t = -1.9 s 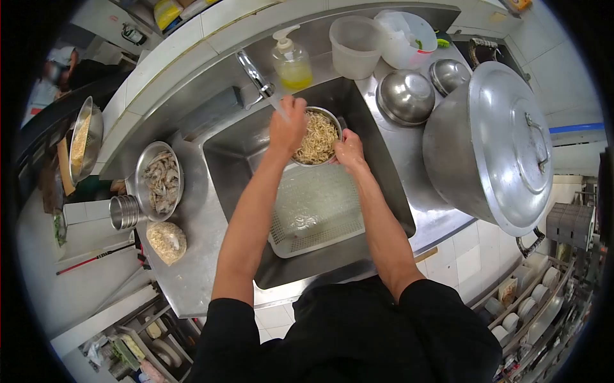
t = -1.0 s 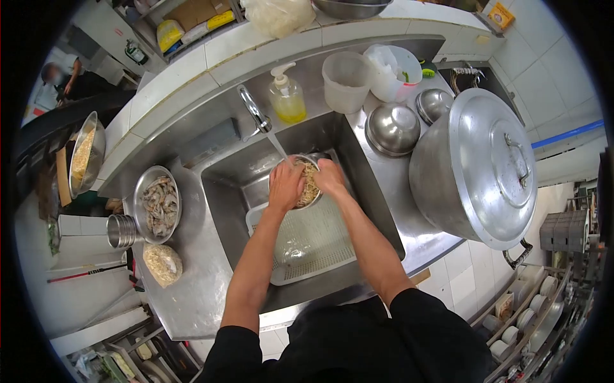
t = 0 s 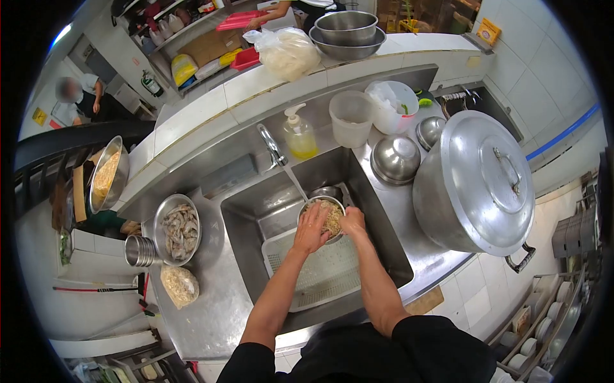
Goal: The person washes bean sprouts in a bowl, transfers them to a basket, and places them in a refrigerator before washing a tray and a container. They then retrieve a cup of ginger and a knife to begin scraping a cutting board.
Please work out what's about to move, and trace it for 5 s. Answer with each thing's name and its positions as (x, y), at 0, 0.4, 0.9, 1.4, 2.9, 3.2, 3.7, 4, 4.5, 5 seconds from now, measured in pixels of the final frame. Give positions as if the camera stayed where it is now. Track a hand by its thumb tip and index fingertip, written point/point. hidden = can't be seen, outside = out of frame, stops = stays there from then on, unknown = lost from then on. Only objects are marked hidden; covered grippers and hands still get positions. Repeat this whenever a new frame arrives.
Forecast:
steel bowl of bean sprouts: (322, 219) (323, 225) (309, 206) (314, 207) (310, 207) (308, 202) (322, 192) (319, 191) (310, 204) (308, 203)
left hand: (326, 232)/(327, 207) (331, 227)/(327, 211) (308, 203)/(303, 187) (295, 199)/(292, 197) (328, 210)/(319, 190) (310, 196)/(301, 183) (316, 188)/(328, 183) (308, 185)/(322, 183) (325, 216)/(318, 190) (311, 208)/(316, 190)
right hand: (342, 217)/(342, 218) (343, 225)/(346, 228) (329, 207)/(333, 212) (340, 212)/(343, 219) (342, 205)/(316, 205) (324, 183)/(320, 188) (314, 188)/(333, 164) (316, 179)/(329, 173) (344, 202)/(320, 204) (329, 196)/(306, 194)

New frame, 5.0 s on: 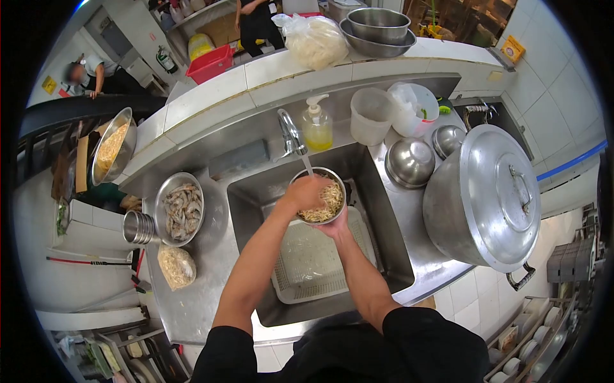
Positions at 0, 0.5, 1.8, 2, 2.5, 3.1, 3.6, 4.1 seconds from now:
steel bowl of bean sprouts: (319, 196) (326, 198) (317, 210) (325, 208) (318, 194) (318, 202) (322, 200) (321, 212)
left hand: (322, 202)/(330, 183) (324, 187)/(325, 184) (298, 199)/(298, 195) (311, 193)/(313, 187) (321, 205)/(331, 191) (319, 204)/(329, 189) (327, 211)/(327, 196) (332, 208)/(334, 199)
right hand: (341, 191)/(318, 187) (345, 197)/(324, 193) (336, 186)/(339, 181) (346, 206)/(344, 202) (339, 198)/(335, 197) (338, 209)/(333, 207) (338, 212)/(335, 210) (335, 221)/(333, 219)

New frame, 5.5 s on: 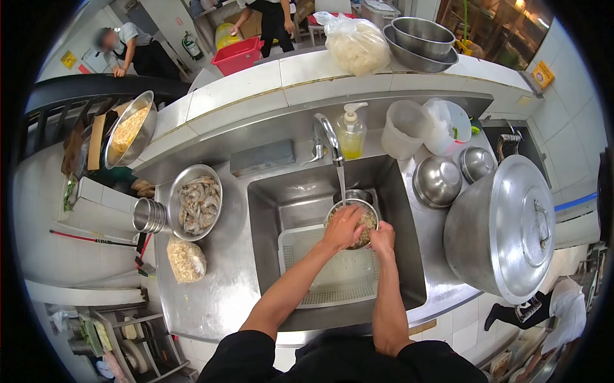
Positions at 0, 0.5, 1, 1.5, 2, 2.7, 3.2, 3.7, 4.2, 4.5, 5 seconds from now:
steel bowl of bean sprouts: (352, 224) (357, 227) (363, 228) (352, 242) (368, 226) (393, 219) (369, 211) (335, 201) (361, 201) (341, 210) (337, 218)
left hand: (363, 227)/(363, 210) (362, 225)/(361, 211) (368, 226)/(368, 212) (366, 245)/(359, 223) (379, 230)/(369, 211) (397, 228)/(393, 218) (357, 215)/(361, 211) (348, 209)/(336, 185) (358, 214)/(371, 194) (348, 208)/(353, 203) (342, 233)/(345, 231)
right hand: (372, 229)/(370, 228) (377, 232)/(376, 231) (379, 240)/(379, 237) (369, 243)/(378, 248) (384, 232)/(389, 232) (360, 239)/(363, 233) (329, 220)/(329, 215) (353, 187)/(352, 183) (379, 211)/(378, 210) (364, 216)/(364, 213) (359, 223)/(359, 223)

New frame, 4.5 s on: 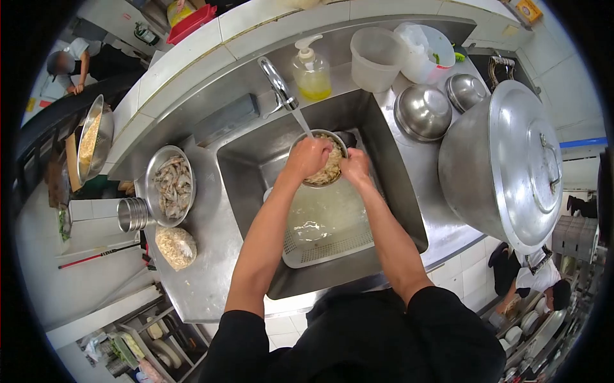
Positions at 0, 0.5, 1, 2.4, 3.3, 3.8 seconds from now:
steel bowl of bean sprouts: (319, 158) (316, 167) (314, 155) (329, 156) (342, 170) (342, 177)
left hand: (323, 154)/(328, 148) (324, 183)/(327, 179) (328, 151)/(312, 160) (312, 140)/(313, 136) (332, 147)/(352, 140) (332, 156)/(349, 146)
right hand: (345, 160)/(345, 157) (340, 168)/(341, 168) (337, 156)/(336, 155) (359, 165)/(357, 159) (367, 188)/(362, 186) (369, 193)/(364, 189)

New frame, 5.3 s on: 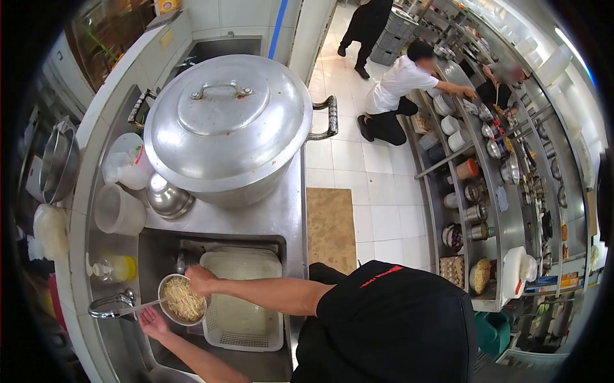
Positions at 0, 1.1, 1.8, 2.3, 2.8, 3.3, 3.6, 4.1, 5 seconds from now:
steel bowl of bean sprouts: (183, 300) (182, 300) (186, 295) (196, 296) (211, 293) (207, 304) (214, 301) (222, 302) (232, 309)
chrome faucet lever: (133, 309) (133, 309) (133, 310) (133, 311) (127, 298) stops
left hand: (137, 316)/(140, 309) (135, 314)/(134, 315) (152, 285)/(149, 279) (136, 307)/(130, 308) (215, 289)/(206, 282) (216, 294)/(198, 286) (219, 290)/(201, 285) (225, 286)/(209, 284) (236, 313)/(233, 309)
right hand: (198, 284)/(195, 286) (197, 287)/(192, 286) (196, 284)/(199, 281) (209, 281)/(208, 283) (222, 278)/(223, 279) (213, 292)/(214, 288) (216, 287)/(216, 282) (220, 284)/(220, 281) (241, 294)/(239, 294)

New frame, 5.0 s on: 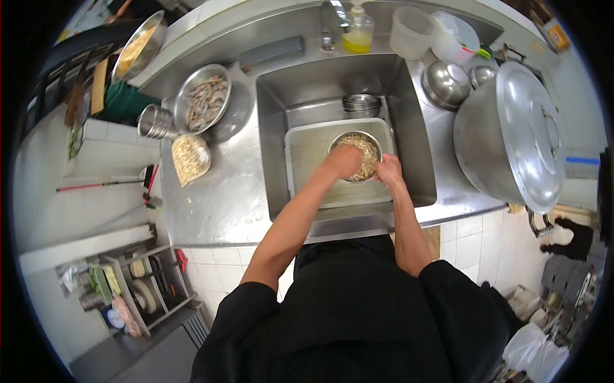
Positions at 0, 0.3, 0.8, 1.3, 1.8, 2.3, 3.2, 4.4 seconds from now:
steel bowl of bean sprouts: (355, 157) (345, 165) (341, 183) (324, 199) (323, 228) (235, 182) (216, 179) (178, 332)
clear plastic bag of bean sprouts: (191, 158) (191, 158) (191, 158) (180, 162) (175, 166) (214, 302) (346, 337) (324, 324)
left hand: (356, 162)/(357, 158) (347, 184)/(348, 177) (261, 167)/(268, 146) (204, 157)/(198, 150) (160, 169)/(156, 159) (220, 314)/(215, 310) (352, 336)/(354, 336) (329, 321)/(334, 319)
right hand: (375, 166)/(373, 163) (364, 170)/(363, 172) (362, 192)/(360, 191) (345, 217)/(350, 218) (352, 245)/(358, 246) (254, 167)/(257, 169) (227, 178)/(231, 171) (169, 330)/(172, 324)

